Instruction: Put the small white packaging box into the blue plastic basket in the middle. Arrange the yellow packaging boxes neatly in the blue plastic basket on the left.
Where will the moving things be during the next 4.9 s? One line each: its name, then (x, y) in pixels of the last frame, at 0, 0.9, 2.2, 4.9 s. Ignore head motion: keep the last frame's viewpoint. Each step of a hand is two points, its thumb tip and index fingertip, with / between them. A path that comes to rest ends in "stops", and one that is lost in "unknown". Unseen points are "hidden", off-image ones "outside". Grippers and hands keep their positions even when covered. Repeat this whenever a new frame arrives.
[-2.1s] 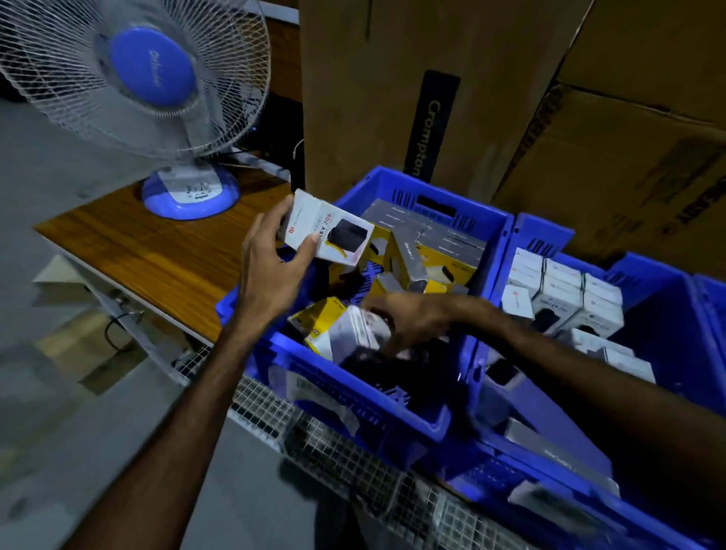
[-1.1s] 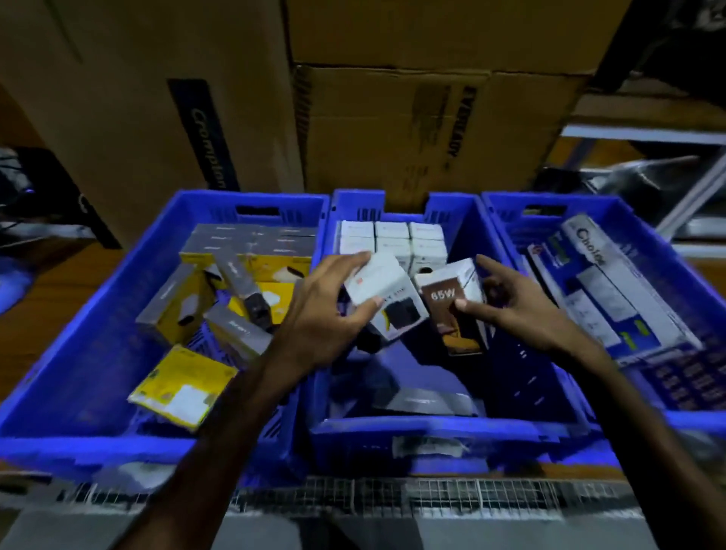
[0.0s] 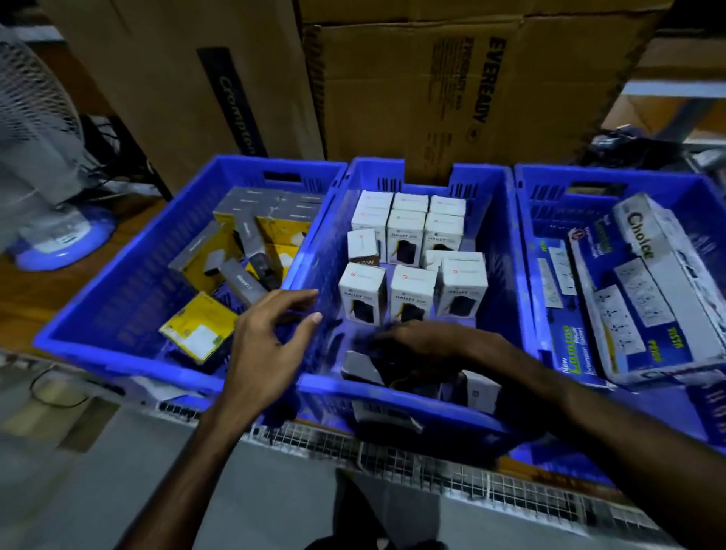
yellow and grey Lapcare box: (374, 370) (361, 258) (191, 357) (191, 357)
yellow and grey Lapcare box: (204, 254) (204, 254) (204, 254) (182, 250)
left hand: (315, 313)/(316, 293) (252, 313)/(252, 292) (120, 299)/(124, 289) (173, 211)/(187, 214)
right hand: (395, 381)/(377, 351) (381, 262)/(399, 278) (248, 306)/(238, 294) (310, 285)/(329, 297)

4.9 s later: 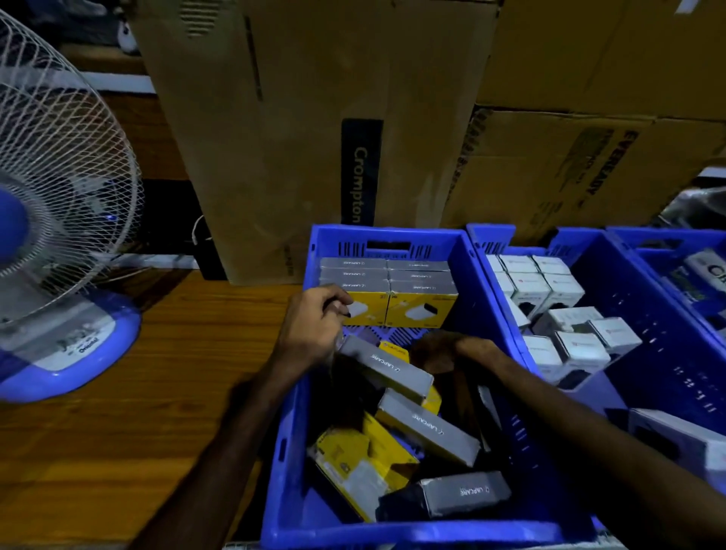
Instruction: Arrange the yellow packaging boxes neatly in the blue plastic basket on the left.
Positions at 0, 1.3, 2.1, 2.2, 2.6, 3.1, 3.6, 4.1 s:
yellow and grey Lapcare box: (329, 346) (349, 304) (423, 304) (432, 308) (438, 302) (428, 310) (418, 317) (418, 317)
left hand: (335, 302)/(353, 304) (299, 289)/(318, 269) (407, 305)/(401, 275) (412, 309)/(408, 282) (418, 299)/(413, 281) (413, 312)/(413, 289) (381, 320)/(391, 307) (381, 368)/(391, 345)
right hand: (423, 357)/(432, 366) (376, 297)/(372, 270) (463, 294)/(470, 258) (473, 306)/(495, 270) (483, 315)/(493, 291) (484, 317)/(499, 287) (483, 314)/(500, 286) (479, 314)/(503, 287)

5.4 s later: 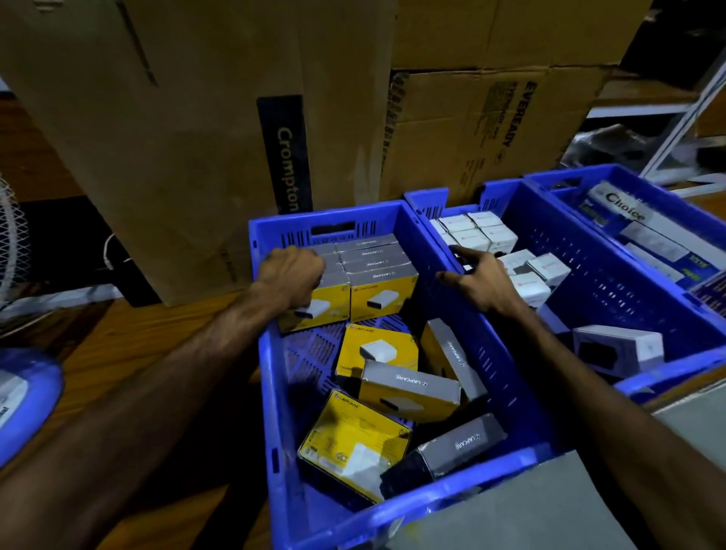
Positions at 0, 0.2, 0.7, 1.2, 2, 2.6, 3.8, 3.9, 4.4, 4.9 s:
yellow and grey Lapcare box: (314, 299) (313, 301) (313, 305) (292, 308) stops
yellow and grey Lapcare box: (378, 350) (378, 350) (378, 350) (384, 354) (378, 307) (378, 283) (383, 306) (388, 302) stops
yellow and grey Lapcare box: (410, 391) (410, 391) (410, 391) (410, 391) (410, 391) (410, 391) (410, 391) (410, 391) (396, 389) (357, 334)
left hand: (305, 290)/(310, 281) (312, 288)/(321, 278) (343, 296)/(341, 287) (358, 358)/(373, 341) (370, 313)/(366, 285) (372, 288)/(367, 253) (306, 239)/(311, 246) (313, 242)/(317, 249) (369, 402)/(388, 351) (352, 338)/(346, 302)
right hand: (438, 274)/(454, 247) (438, 274)/(453, 246) (438, 275)/(453, 247) (439, 274)/(454, 246) (448, 264)/(450, 233) (402, 286)/(401, 262) (424, 309)/(423, 307) (437, 341)/(434, 336) (427, 394)/(438, 375) (380, 333)/(382, 301)

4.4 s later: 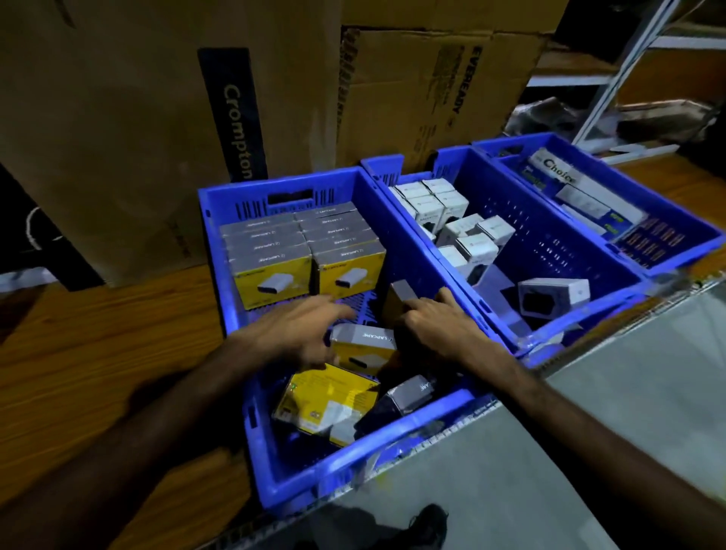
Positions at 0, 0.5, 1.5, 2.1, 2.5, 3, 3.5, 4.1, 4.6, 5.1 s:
yellow and grey Lapcare box: (363, 347) (324, 295) (282, 281) (281, 272) (281, 282) (283, 287) (247, 284) stops
yellow and grey Lapcare box: (399, 299) (399, 299) (399, 299) (399, 299) (399, 299) (399, 299) (436, 322) (404, 278) (357, 268) (351, 275)
left hand: (338, 360)/(353, 312) (318, 298)/(310, 264) (269, 281)/(263, 263) (273, 263)/(271, 243) (268, 267)/(272, 259) (280, 280)/(281, 266) (392, 325)/(413, 297) (387, 304)/(375, 275) (334, 291)/(331, 260) (321, 274)/(320, 274)
right hand: (393, 347)/(401, 330) (345, 291)/(345, 262) (431, 290)/(416, 270) (429, 290)/(414, 273) (421, 283)/(412, 272) (419, 280)/(412, 271) (449, 248)/(440, 247) (402, 305)/(404, 275) (377, 268)/(375, 245) (366, 246)/(376, 249)

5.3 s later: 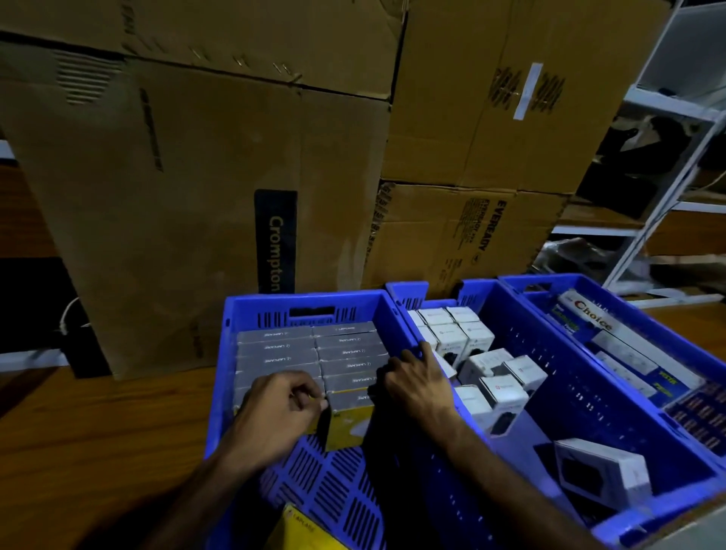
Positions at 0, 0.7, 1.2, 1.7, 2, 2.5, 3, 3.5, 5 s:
yellow and grey Lapcare box: (309, 533) (309, 533) outside outside (307, 533) (321, 407) (334, 420) (300, 436) (283, 432)
left hand: (323, 402)/(319, 403) (331, 409)/(329, 411) (328, 403)/(328, 406) (321, 395)/(324, 395) (327, 397)/(326, 395) (302, 408)/(277, 374) (329, 496)/(315, 416) (260, 446)/(274, 402) (282, 430)/(290, 406)
right hand: (381, 397)/(401, 402) (357, 477)/(355, 450) outside/(334, 546) outside/(343, 546) (321, 524)/(340, 499) (335, 434)/(361, 394) (311, 405)/(326, 409) (356, 415)/(359, 397) (431, 403)/(444, 374)

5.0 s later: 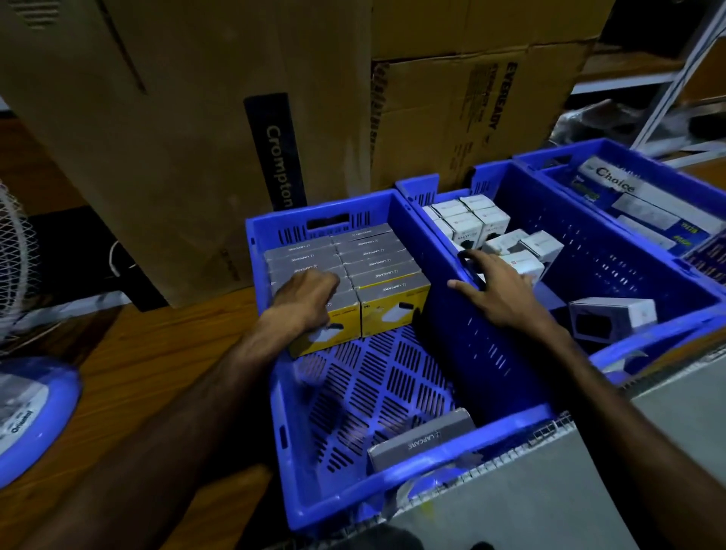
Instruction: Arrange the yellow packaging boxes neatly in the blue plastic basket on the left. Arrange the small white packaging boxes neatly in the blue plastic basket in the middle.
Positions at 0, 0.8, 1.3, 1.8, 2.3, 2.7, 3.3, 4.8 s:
yellow and grey Lapcare box: (421, 440) (424, 433) (406, 411) (425, 364) (415, 321) (410, 318) (414, 309) (413, 309)
left hand: (323, 322)/(325, 300) (425, 436)/(415, 408) (387, 409)/(392, 379) (395, 351)/(409, 325) (372, 308)/(358, 287) (383, 329)/(378, 304) (388, 323)/(377, 303) (464, 293)/(443, 271)
right hand: (450, 280)/(461, 254) (448, 281)/(460, 256) (455, 279)/(459, 253) (435, 339)/(450, 312) (456, 306)/(459, 300) (444, 301)/(441, 279) (458, 300)/(461, 258) (509, 300)/(500, 280)

